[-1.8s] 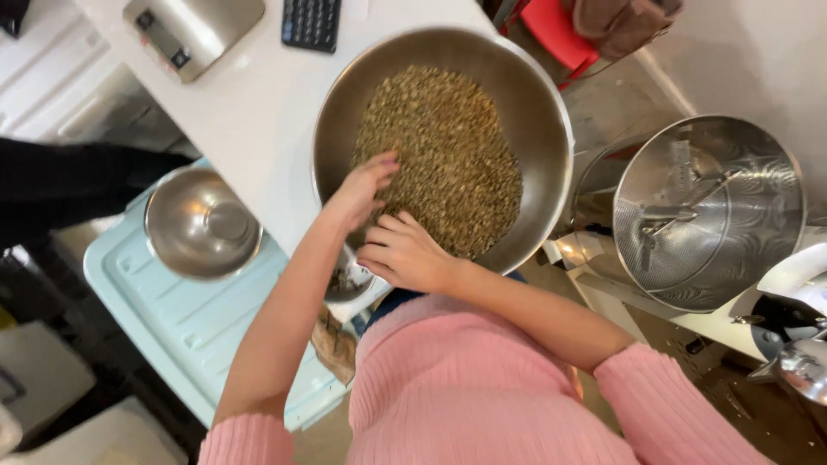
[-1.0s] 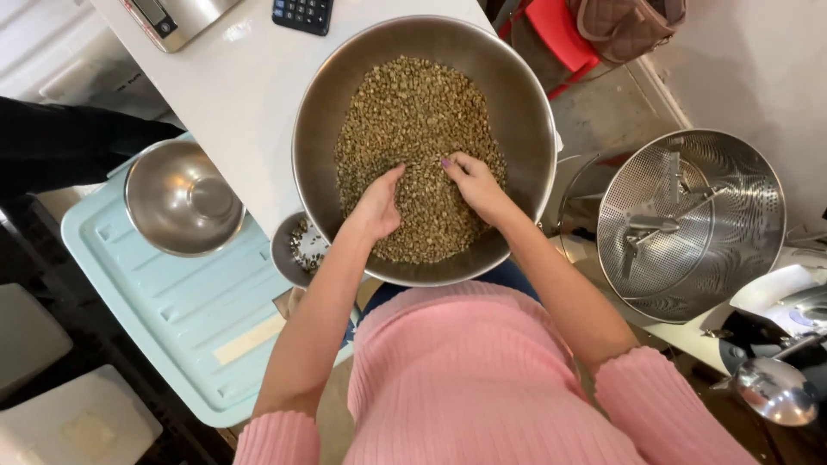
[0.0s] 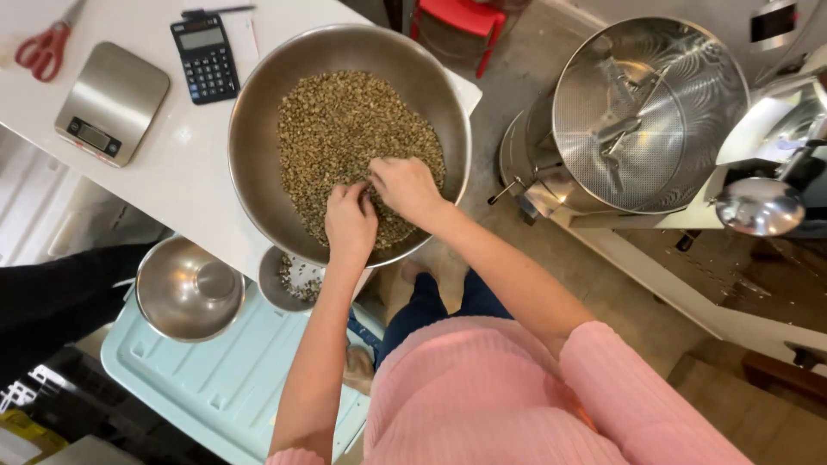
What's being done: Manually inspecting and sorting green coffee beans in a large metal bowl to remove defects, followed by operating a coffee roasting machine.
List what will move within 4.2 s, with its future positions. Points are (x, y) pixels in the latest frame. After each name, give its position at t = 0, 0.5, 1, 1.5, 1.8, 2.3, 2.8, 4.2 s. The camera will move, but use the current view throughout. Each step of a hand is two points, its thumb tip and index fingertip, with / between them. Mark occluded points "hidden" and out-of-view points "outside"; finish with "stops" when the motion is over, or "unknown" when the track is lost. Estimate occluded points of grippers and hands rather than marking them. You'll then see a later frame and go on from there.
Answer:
left hand: (363, 196)/(366, 186) (508, 324)/(512, 327) (618, 393)/(620, 394) (650, 445)/(652, 444) outside/(697, 463) (707, 460)/(716, 447) (798, 407)/(807, 413) outside
right hand: (377, 174)/(375, 177) (527, 321)/(513, 316) (667, 429)/(659, 418) outside outside (751, 451)/(752, 457) outside outside

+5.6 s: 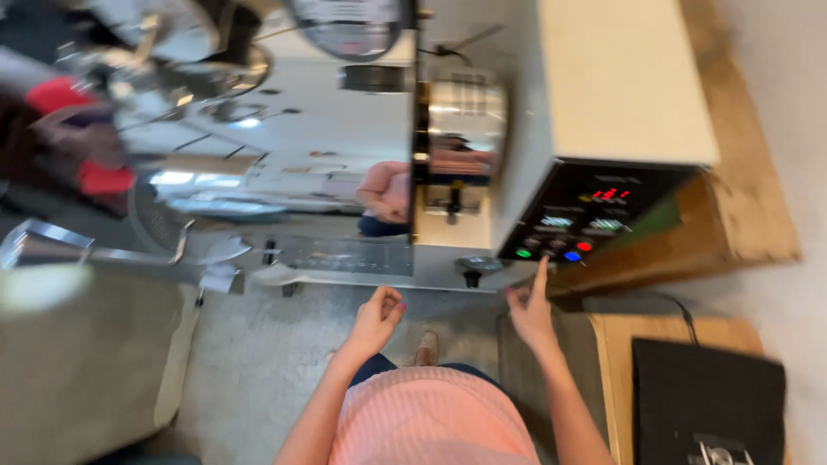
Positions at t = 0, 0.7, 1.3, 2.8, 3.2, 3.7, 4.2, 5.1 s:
left hand: (399, 306)/(400, 300) (249, 353)/(253, 353) outside outside outside outside outside/(3, 390) outside
right hand: (512, 293)/(545, 259) (299, 345)/(290, 337) (33, 408)/(25, 409) outside outside outside outside outside

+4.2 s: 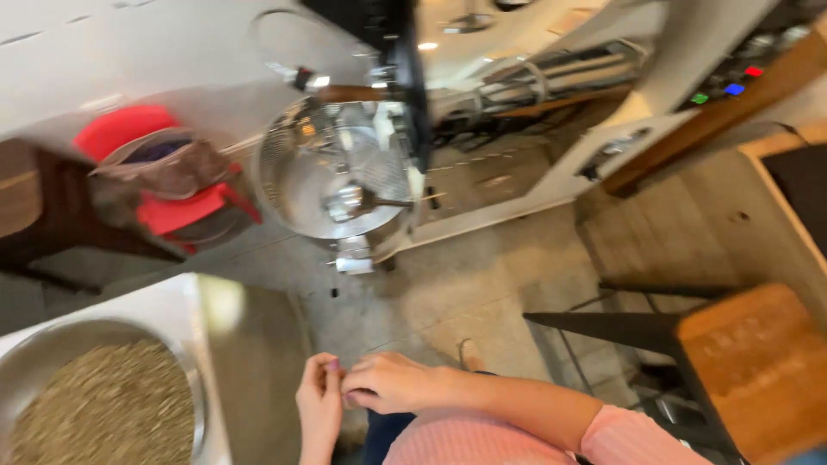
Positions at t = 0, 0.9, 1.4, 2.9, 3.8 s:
left hand: (334, 363)/(336, 363) (521, 367)/(522, 371) (527, 361)/(525, 363) (527, 388)/(524, 367) (522, 364)/(518, 342)
right hand: (351, 397)/(353, 401) (565, 399)/(572, 405) (554, 388)/(561, 395) (557, 391)/(547, 393) (551, 365)/(542, 369)

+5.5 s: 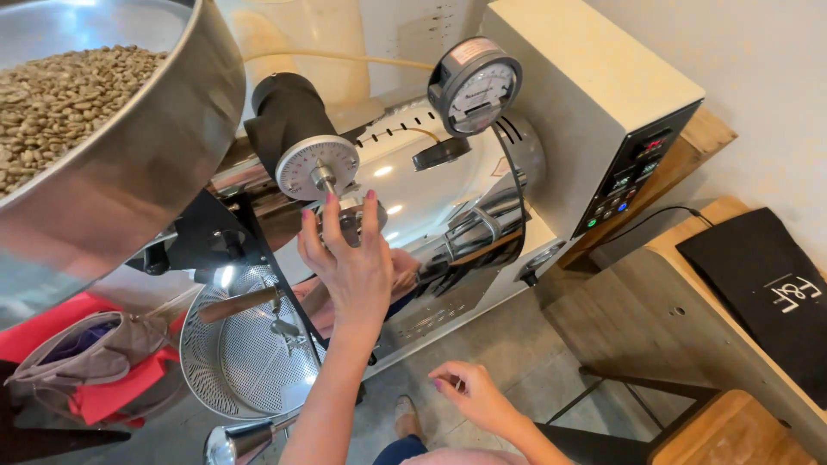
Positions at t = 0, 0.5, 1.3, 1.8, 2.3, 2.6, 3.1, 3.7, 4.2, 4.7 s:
left hand: (357, 226)/(371, 197) (360, 227)/(377, 193) (432, 441)/(436, 417) outside outside outside outside outside outside outside
right hand: (436, 380)/(429, 383) (422, 380)/(415, 382) (462, 447)/(455, 450) outside outside outside outside outside outside outside

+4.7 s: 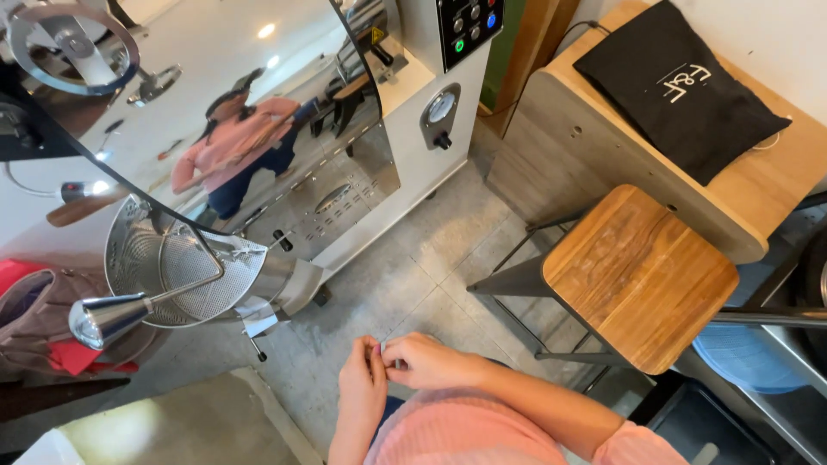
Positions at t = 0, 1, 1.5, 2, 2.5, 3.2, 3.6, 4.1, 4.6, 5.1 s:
left hand: (375, 349)/(380, 351) (375, 360)/(378, 361) (362, 370)/(364, 368) (322, 412)/(318, 394) outside outside outside outside outside outside
right hand: (387, 372)/(397, 376) (393, 385)/(405, 386) (383, 395)/(394, 397) (337, 425)/(346, 430) outside outside outside outside outside outside

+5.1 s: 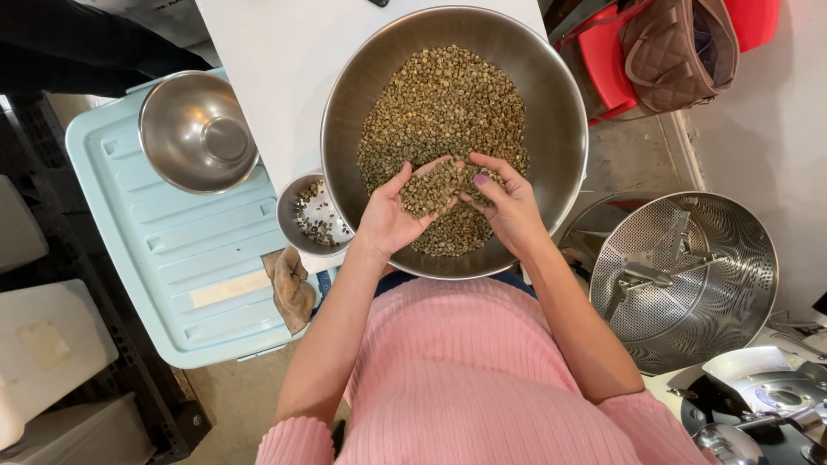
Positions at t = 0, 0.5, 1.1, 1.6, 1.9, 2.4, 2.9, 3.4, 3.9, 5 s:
green coffee beans: (437, 189) (435, 193) (430, 206) (426, 200) (420, 196) (431, 139) (431, 139) (435, 168) (439, 164) (423, 173)
left hand: (409, 161)/(445, 159) (413, 164)/(452, 164) (416, 167)/(461, 166) (410, 164)/(454, 160) (399, 166)/(441, 160) (390, 192)/(395, 169) (390, 174)/(383, 151) (397, 129)/(394, 135) (407, 127)/(408, 141) (404, 142)/(435, 143)
right hand: (474, 174)/(469, 153) (458, 177)/(462, 151) (438, 196)/(433, 191) (445, 190)/(441, 191) (455, 183)/(448, 181) (341, 224)/(334, 220) (377, 179)/(371, 182) (466, 115)/(466, 125) (475, 142)/(469, 140) (437, 172)/(426, 148)

